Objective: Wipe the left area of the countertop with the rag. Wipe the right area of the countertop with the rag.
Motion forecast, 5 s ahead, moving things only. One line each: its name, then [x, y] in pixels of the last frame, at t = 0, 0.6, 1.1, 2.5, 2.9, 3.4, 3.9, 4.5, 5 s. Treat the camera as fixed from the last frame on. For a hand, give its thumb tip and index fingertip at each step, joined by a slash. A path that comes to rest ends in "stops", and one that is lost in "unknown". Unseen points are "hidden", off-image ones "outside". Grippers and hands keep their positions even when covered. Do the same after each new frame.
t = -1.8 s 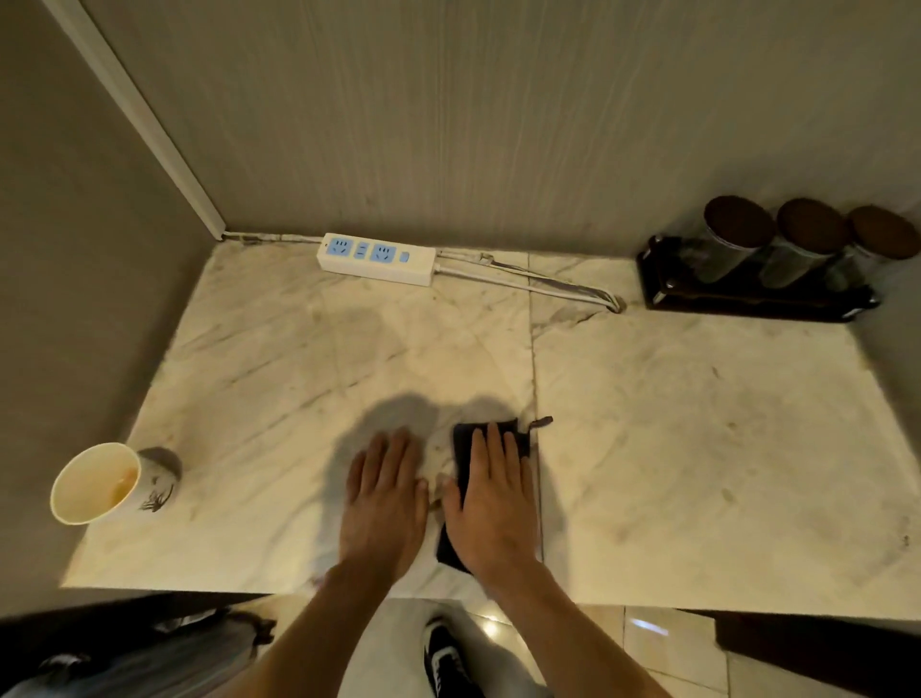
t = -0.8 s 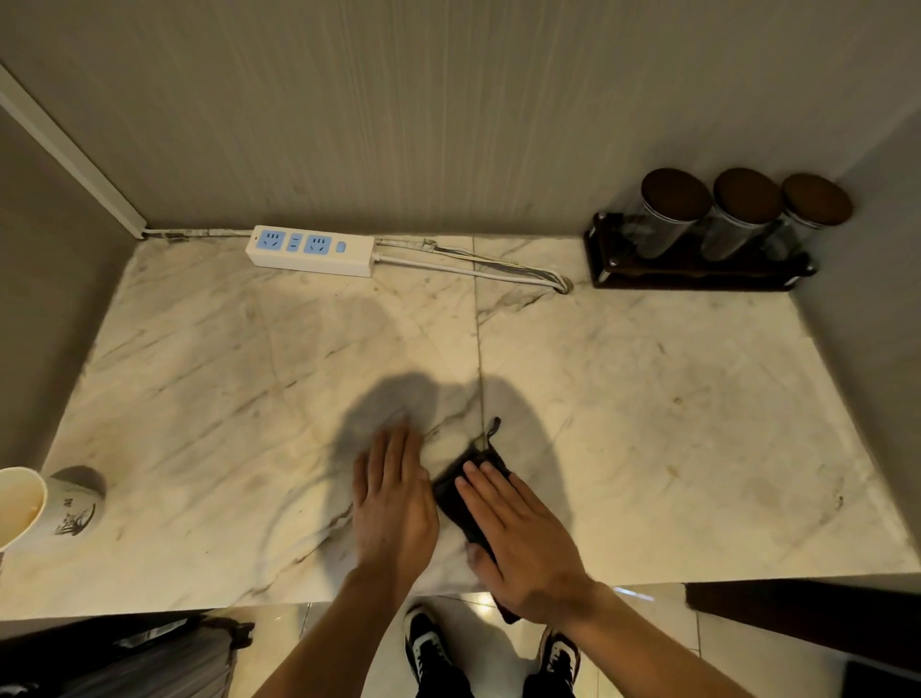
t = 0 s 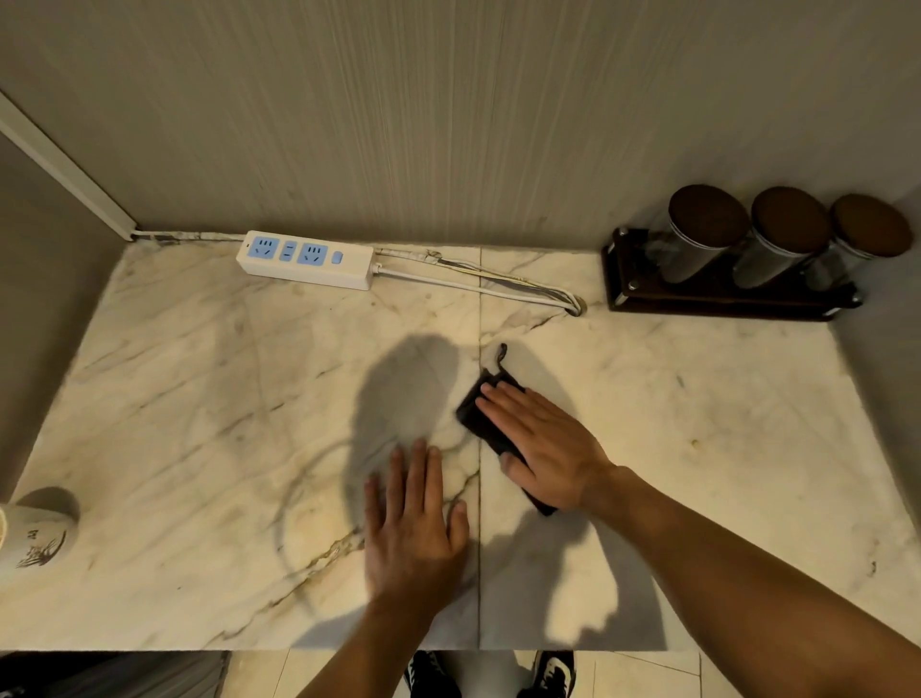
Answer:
black folded rag: [518, 439] [528, 364] [563, 389] [611, 586] [622, 557] [621, 479] [623, 399] [645, 371] [661, 419]
left hand: [455, 498]/[428, 454] [456, 500]/[428, 450] [456, 503]/[430, 451] [536, 486]/[510, 442] stops
right hand: [502, 449]/[484, 393] [506, 359]/[521, 313] [541, 380]/[586, 351] [578, 590]/[587, 520] [598, 565]/[583, 498] [599, 486]/[586, 425] [596, 399]/[600, 346] [621, 361]/[656, 329] [637, 408]/[682, 383]

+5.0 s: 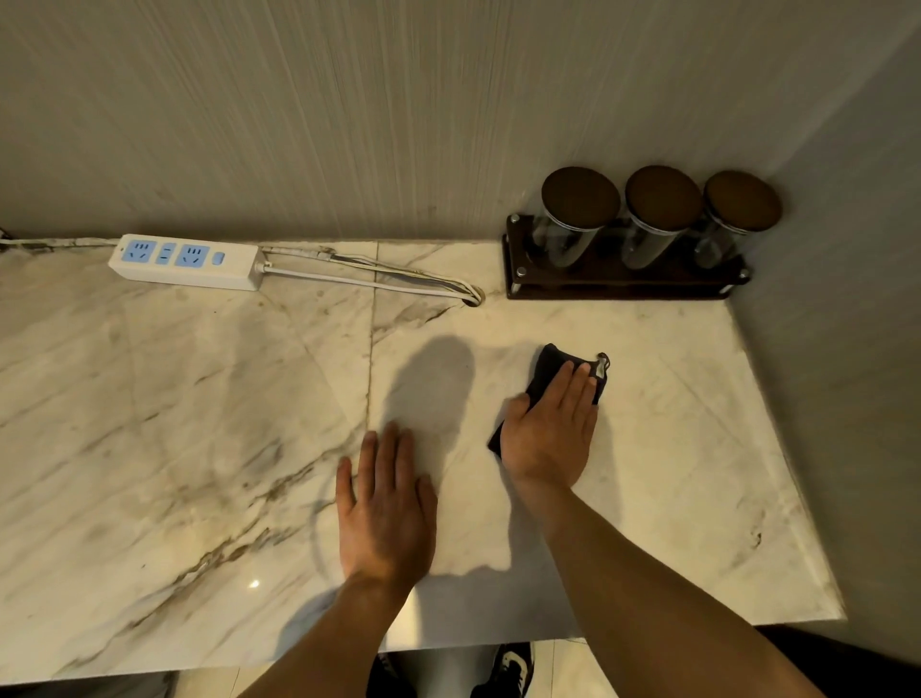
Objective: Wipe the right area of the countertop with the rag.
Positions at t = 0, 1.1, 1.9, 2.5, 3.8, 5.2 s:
black folded rag: [548, 406] [581, 572] [619, 570] [618, 500] [630, 357] [678, 536]
left hand: [420, 477]/[400, 439] [430, 481]/[412, 438] [515, 478]/[493, 432] [516, 476]/[492, 428] [512, 478]/[492, 431] [520, 476]/[496, 427]
right hand: [529, 396]/[574, 368] [557, 567]/[583, 509] [602, 582]/[581, 513] [603, 507]/[580, 447] [610, 347]/[632, 307] [649, 524]/[699, 481]

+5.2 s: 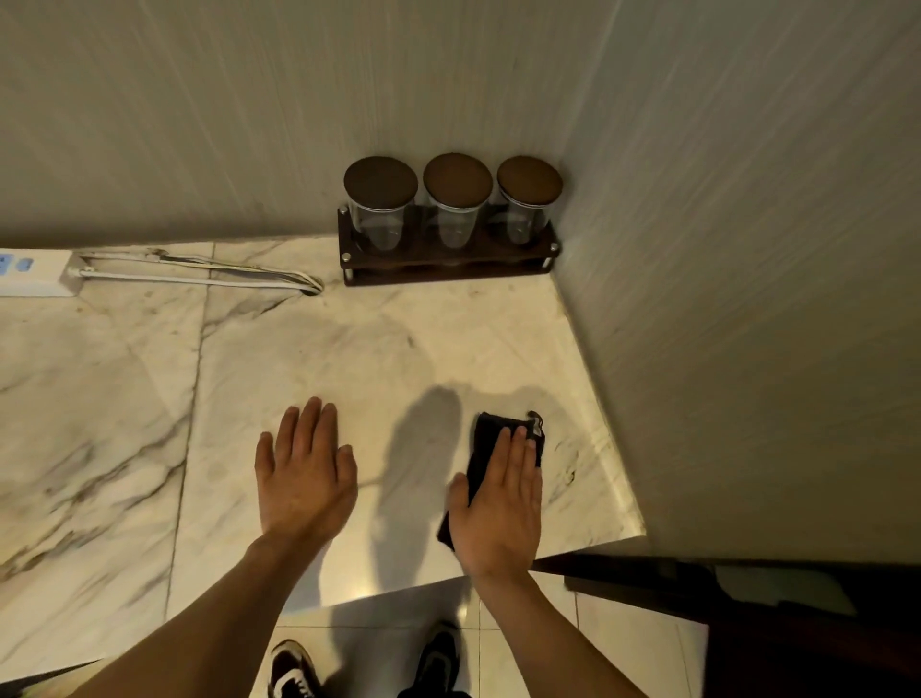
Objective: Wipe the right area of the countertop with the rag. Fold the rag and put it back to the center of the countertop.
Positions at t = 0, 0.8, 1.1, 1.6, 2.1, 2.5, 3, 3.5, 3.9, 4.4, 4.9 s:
black folded rag: [492, 481] [520, 468] [512, 428] [512, 339] [528, 322] [534, 341] [549, 398] [569, 468] [585, 526] [550, 662] outside
left hand: [342, 445]/[325, 404] [418, 436]/[400, 398] [419, 434]/[401, 395] [418, 432]/[399, 398] [415, 434]/[398, 398] [417, 432]/[399, 398] [415, 433]/[399, 396] [417, 433]/[400, 397] [413, 467]/[403, 423] [452, 557]/[445, 499] [431, 656]/[427, 671]
right hand: [464, 473]/[512, 430] [503, 483]/[488, 423] [499, 437]/[486, 381] [494, 344]/[497, 297] [512, 316]/[544, 285] [522, 337]/[556, 307] [536, 393]/[576, 364] [557, 461]/[602, 432] [572, 519]/[621, 492] [547, 629]/[532, 630] [500, 666]/[432, 692]

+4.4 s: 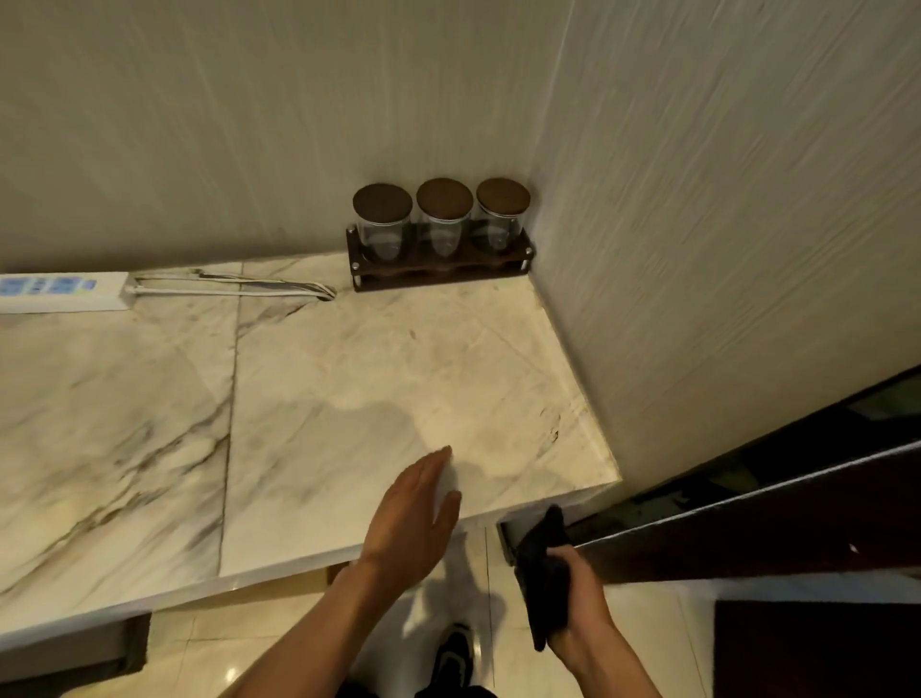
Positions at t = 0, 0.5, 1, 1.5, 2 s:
black folded rag: [543, 576] [491, 625] [342, 571] [170, 499] [157, 482]
left hand: [456, 487]/[448, 447] [443, 551]/[440, 569] [284, 542]/[277, 549] [89, 521]/[111, 521] [113, 523]/[114, 533]
right hand: [538, 547]/[527, 554] [497, 550]/[445, 579] [411, 493]/[356, 536] [201, 443]/[202, 445] [148, 419]/[155, 420]

